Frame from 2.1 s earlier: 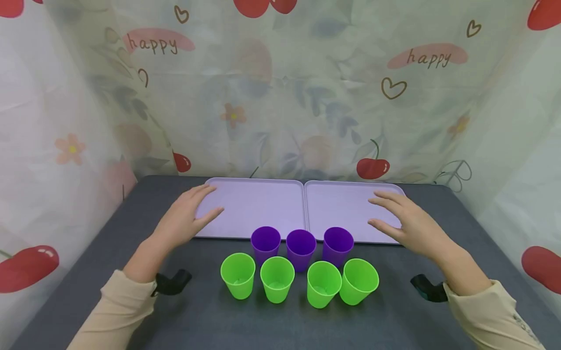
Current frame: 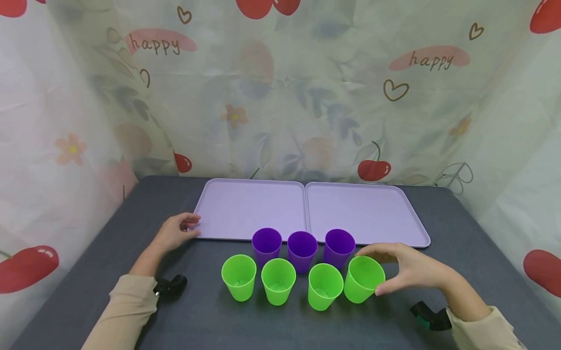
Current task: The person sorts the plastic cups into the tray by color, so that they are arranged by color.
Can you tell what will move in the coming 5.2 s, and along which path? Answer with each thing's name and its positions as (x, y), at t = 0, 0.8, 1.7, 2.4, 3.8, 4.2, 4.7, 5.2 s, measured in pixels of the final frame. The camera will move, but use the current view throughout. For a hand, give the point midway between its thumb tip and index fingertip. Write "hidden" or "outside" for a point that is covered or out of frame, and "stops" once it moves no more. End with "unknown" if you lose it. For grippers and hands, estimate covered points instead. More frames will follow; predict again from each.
green plastic cup: (363, 279) (370, 257) (353, 224) (321, 208) (258, 197) (242, 200) (227, 206) (219, 212)
right hand: (363, 269) (369, 250) (353, 217) (322, 202) (258, 192) (242, 196) (227, 200) (221, 207)

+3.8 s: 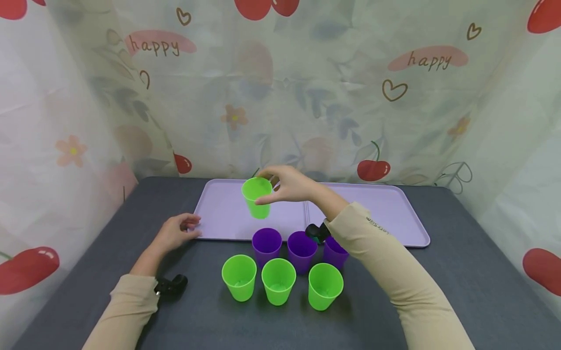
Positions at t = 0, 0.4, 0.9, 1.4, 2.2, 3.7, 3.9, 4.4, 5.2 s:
green plastic cup: (258, 197) (242, 201) (227, 206) (219, 212) (215, 217) stops
right hand: (257, 192) (242, 196) (227, 200) (221, 207) (217, 208) (299, 219) (309, 228) (322, 251) (323, 272)

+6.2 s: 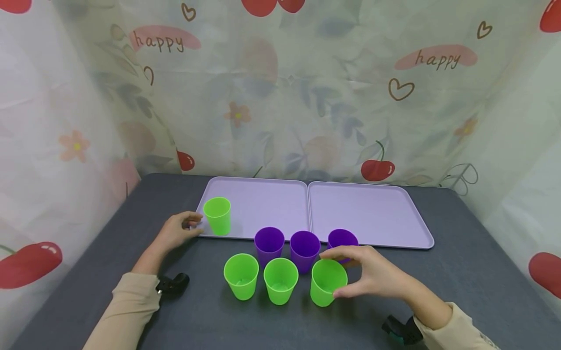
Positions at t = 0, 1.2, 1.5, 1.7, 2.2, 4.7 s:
green plastic cup: (328, 282) (336, 258) (337, 248) (338, 240) (332, 227) (281, 205)
right hand: (326, 271) (336, 248) (339, 240) (339, 231) (334, 217) (278, 194)

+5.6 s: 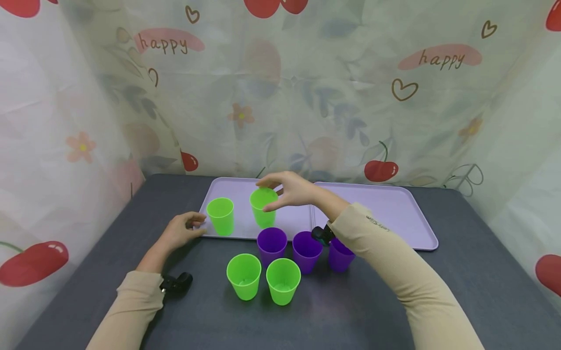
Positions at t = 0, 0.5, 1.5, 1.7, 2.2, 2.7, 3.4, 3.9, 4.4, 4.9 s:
green plastic cup: (265, 207) (256, 212) (249, 217) stops
right hand: (262, 197) (253, 201) (246, 208) (246, 208) (246, 208) (246, 201) (264, 196) (286, 213) (293, 238) (289, 262)

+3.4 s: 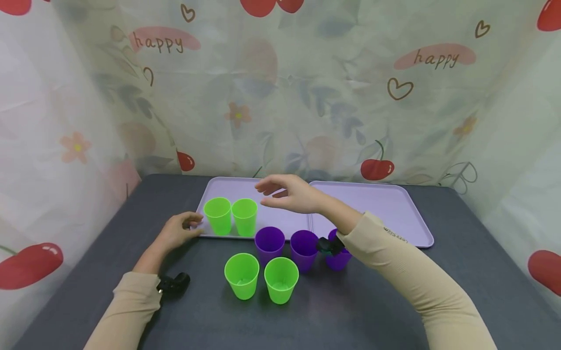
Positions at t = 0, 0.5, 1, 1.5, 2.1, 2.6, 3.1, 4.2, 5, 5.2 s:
green plastic cup: (280, 280) (280, 280) (280, 280) (280, 280) (280, 280) (281, 280) (281, 281) (288, 265) (303, 245) (307, 239)
right hand: (261, 195) (283, 212) (290, 237) (287, 261) (284, 270) (284, 269) (284, 268) (291, 253) (308, 234) (312, 227)

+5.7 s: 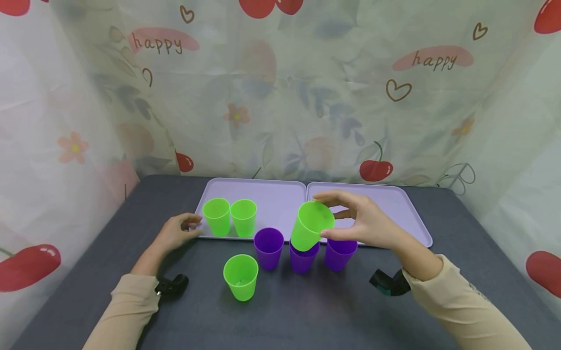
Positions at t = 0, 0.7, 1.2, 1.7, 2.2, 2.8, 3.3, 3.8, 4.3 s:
green plastic cup: (312, 226) (312, 213) (307, 206) (300, 203) (293, 203) (288, 204) (283, 206) (278, 209) (273, 212)
right hand: (317, 215) (315, 204) (311, 198) (304, 195) (294, 195) (288, 196) (283, 195) (277, 198) (272, 202)

